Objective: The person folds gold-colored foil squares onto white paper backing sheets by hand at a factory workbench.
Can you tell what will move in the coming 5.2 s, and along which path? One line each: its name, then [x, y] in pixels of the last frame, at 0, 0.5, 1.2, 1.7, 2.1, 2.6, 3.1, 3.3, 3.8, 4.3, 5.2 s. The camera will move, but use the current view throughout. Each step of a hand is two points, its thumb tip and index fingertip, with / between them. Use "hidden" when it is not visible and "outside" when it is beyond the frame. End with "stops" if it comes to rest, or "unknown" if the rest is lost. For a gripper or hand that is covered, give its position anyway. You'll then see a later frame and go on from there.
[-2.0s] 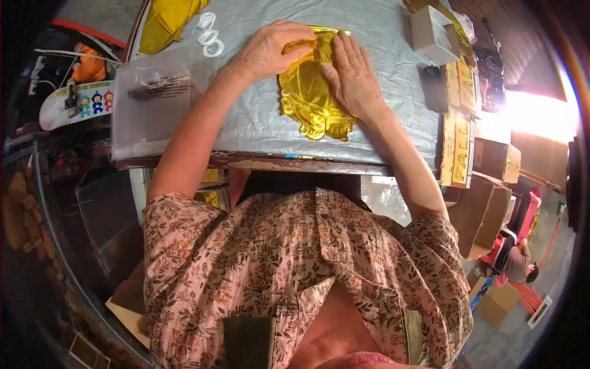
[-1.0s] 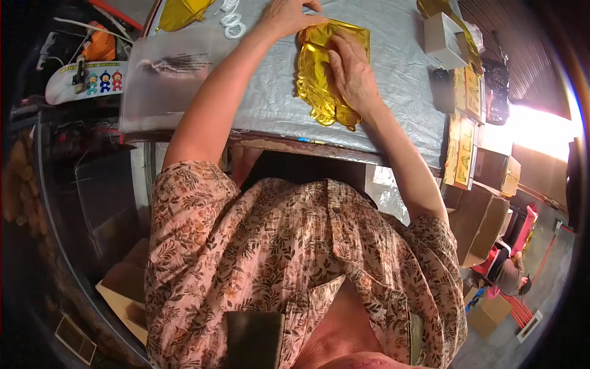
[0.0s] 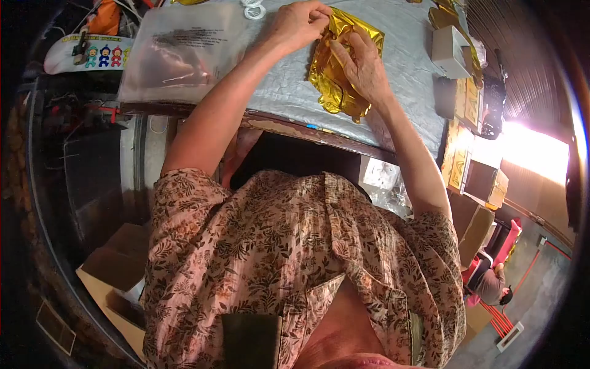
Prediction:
left hand: [327, 20]/[328, 15] [324, 16]/[329, 9] [329, 21]/[317, 10] [327, 25]/[318, 7] [332, 33]/[330, 14] [324, 25]/[329, 11] [324, 24]/[328, 15] [323, 28]/[330, 18] [322, 45]/[336, 20] [322, 40]/[329, 21] [321, 33]/[321, 21]
right hand: [332, 46]/[342, 38] [331, 48]/[346, 28] [336, 47]/[341, 30] [332, 49]/[339, 27] [332, 49]/[338, 28] [333, 50]/[340, 29] [333, 53]/[328, 34] [333, 54]/[329, 37] [333, 53]/[329, 36] [338, 53]/[332, 37] [343, 53]/[351, 29]

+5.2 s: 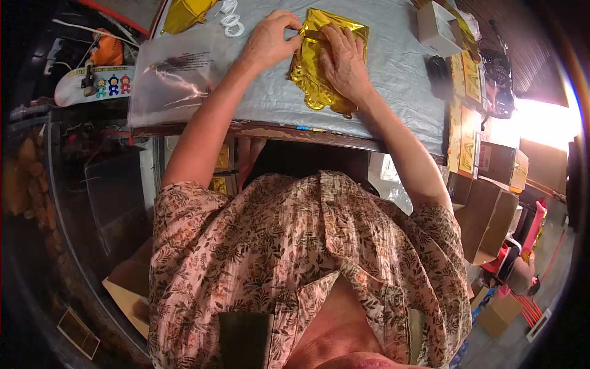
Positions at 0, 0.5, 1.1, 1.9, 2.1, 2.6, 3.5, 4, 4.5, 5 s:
left hand: [299, 37]/[297, 25] [308, 38]/[302, 23] [305, 32]/[301, 17] [318, 39]/[310, 31] [316, 36]/[312, 29] [297, 28]/[300, 19] [308, 41]/[309, 30] [305, 45]/[307, 34] [301, 44]/[304, 30] [298, 23]/[302, 10]
right hand: [324, 52]/[327, 27] [326, 51]/[327, 27] [326, 50]/[324, 25] [317, 53]/[322, 42] [319, 50]/[328, 45] [331, 48]/[332, 44] [334, 48]/[335, 44] [320, 45]/[323, 31] [304, 57]/[314, 31] [304, 61]/[313, 33]

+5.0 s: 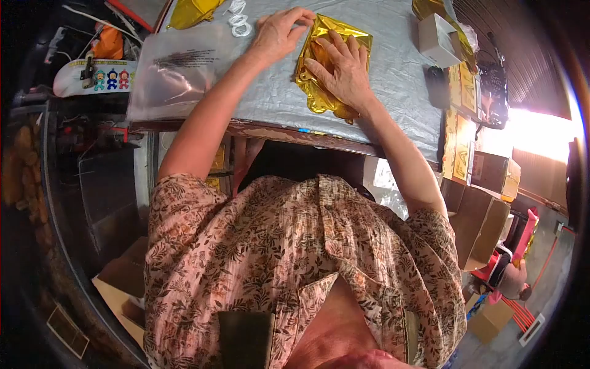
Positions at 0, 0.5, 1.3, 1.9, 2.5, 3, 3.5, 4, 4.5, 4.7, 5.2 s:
gold foil sheet with scalloped edge: [333, 66] [334, 67] [332, 67] [334, 67] [333, 68] [334, 70] [336, 74] stops
left hand: [304, 28]/[309, 16] [324, 29]/[331, 21] [300, 46]/[310, 28] [296, 64]/[307, 30] [300, 80]/[304, 33] [300, 74]/[310, 28] [348, 35]/[362, 35] [345, 45]/[358, 44] [347, 48]/[361, 46] [347, 42]/[361, 39] [347, 56]/[363, 40]
right hand: [308, 65]/[319, 39] [301, 72]/[316, 38] [324, 62]/[327, 41] [326, 62]/[326, 42] [323, 66]/[323, 45] [318, 74]/[318, 51] [317, 75]/[320, 47] [374, 61]/[369, 48] [372, 83]/[364, 67] [373, 83]/[364, 66] [372, 85]/[366, 72]

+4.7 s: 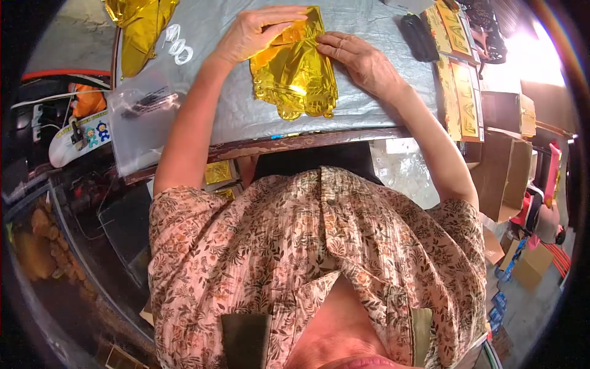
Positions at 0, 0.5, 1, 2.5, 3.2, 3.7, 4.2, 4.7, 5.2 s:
gold foil sheet with scalloped edge: [294, 65] [295, 66] [292, 65] [288, 48] [287, 38] stops
left hand: [290, 25]/[304, 14] [296, 39]/[308, 15] [274, 31]/[287, 7] [258, 75]/[251, 65] [258, 65]/[248, 68] [260, 64]/[248, 70] [260, 65]/[247, 69] [260, 66]/[244, 72] [258, 66]/[232, 69]
right hand: [337, 58]/[320, 43] [337, 61]/[323, 49] [341, 64]/[329, 56] [339, 65]/[327, 54] [325, 54]/[329, 52] stops

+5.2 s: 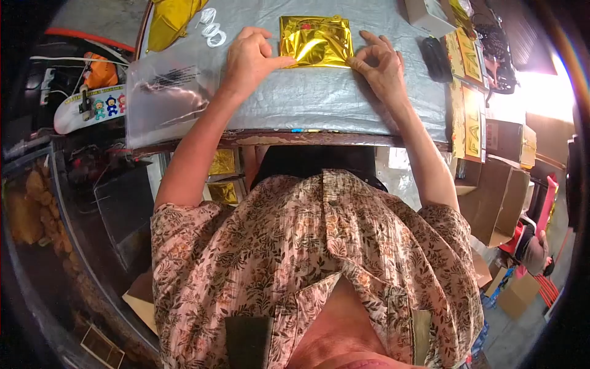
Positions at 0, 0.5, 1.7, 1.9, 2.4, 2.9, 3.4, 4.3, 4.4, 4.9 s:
left hand: [288, 61]/[263, 59] [326, 64]/[339, 47] [285, 57]/[269, 55] [287, 56]/[272, 58] [290, 57]/[284, 55] [291, 52]/[287, 52] [290, 49]/[285, 44] [292, 52]/[286, 27] [292, 53]/[286, 38] [291, 55]/[295, 40]

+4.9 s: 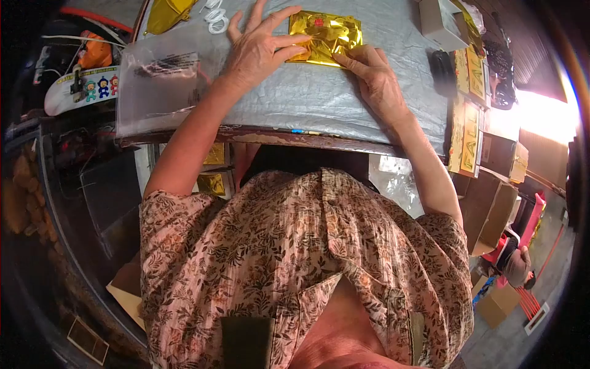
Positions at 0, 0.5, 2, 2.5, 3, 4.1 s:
gold foil sheet with scalloped edge: [324, 40] [324, 39] [326, 38] [329, 43] [323, 69] [321, 70]
left hand: [299, 52]/[305, 36] [278, 29]/[277, 17] [323, 50]/[300, 29] [320, 62]/[307, 40] [286, 90]/[297, 48] [281, 78]/[285, 74]
right hand: [352, 70]/[335, 55] [354, 67]/[337, 48] [358, 64]/[348, 44] [361, 64]/[371, 41] [363, 86]/[357, 77] [364, 86]/[355, 79]

